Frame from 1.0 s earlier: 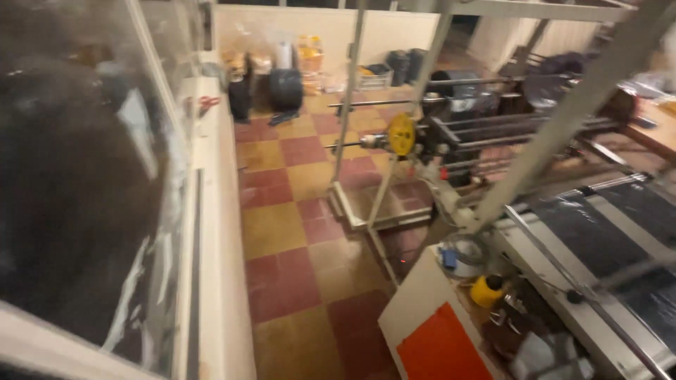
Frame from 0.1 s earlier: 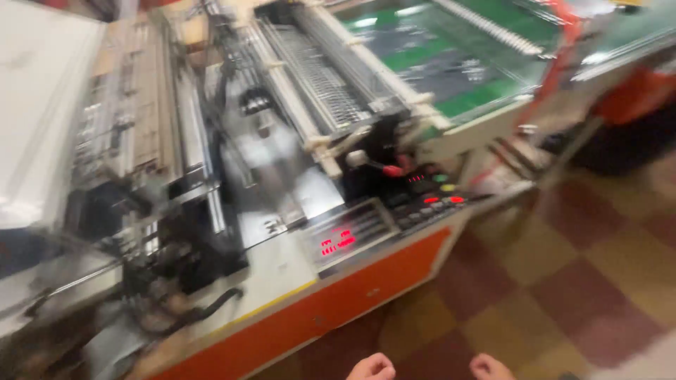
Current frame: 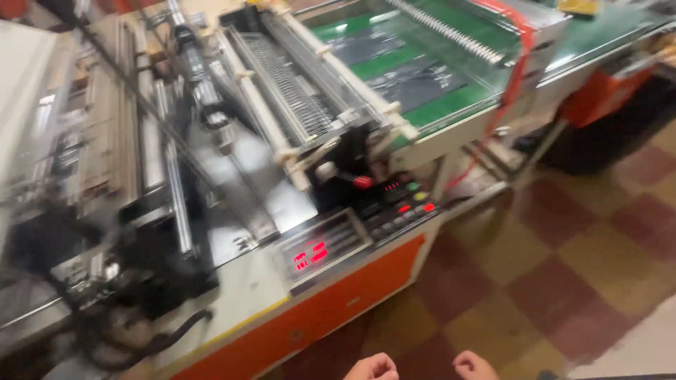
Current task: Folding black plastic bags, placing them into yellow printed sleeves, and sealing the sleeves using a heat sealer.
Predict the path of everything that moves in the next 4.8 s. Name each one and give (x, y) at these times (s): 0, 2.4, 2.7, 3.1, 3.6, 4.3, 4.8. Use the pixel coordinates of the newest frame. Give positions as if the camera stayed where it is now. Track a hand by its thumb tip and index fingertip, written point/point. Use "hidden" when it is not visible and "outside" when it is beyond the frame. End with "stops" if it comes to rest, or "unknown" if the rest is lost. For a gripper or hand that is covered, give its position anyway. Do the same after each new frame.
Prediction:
black plastic bag: hidden (523, 42) (549, 56) (581, 73) (615, 91) (621, 95) (611, 108)
left hand: (402, 371)/(393, 377) (537, 40)/(525, 44) (496, 77)/(486, 76) (422, 118)/(421, 111) (429, 106)/(431, 106) (424, 94)/(407, 98) (387, 102)/(367, 104)

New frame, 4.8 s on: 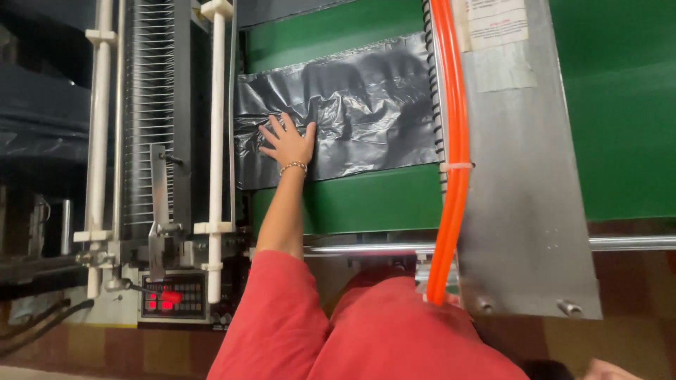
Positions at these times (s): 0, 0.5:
black plastic bag: outside (587, 372)

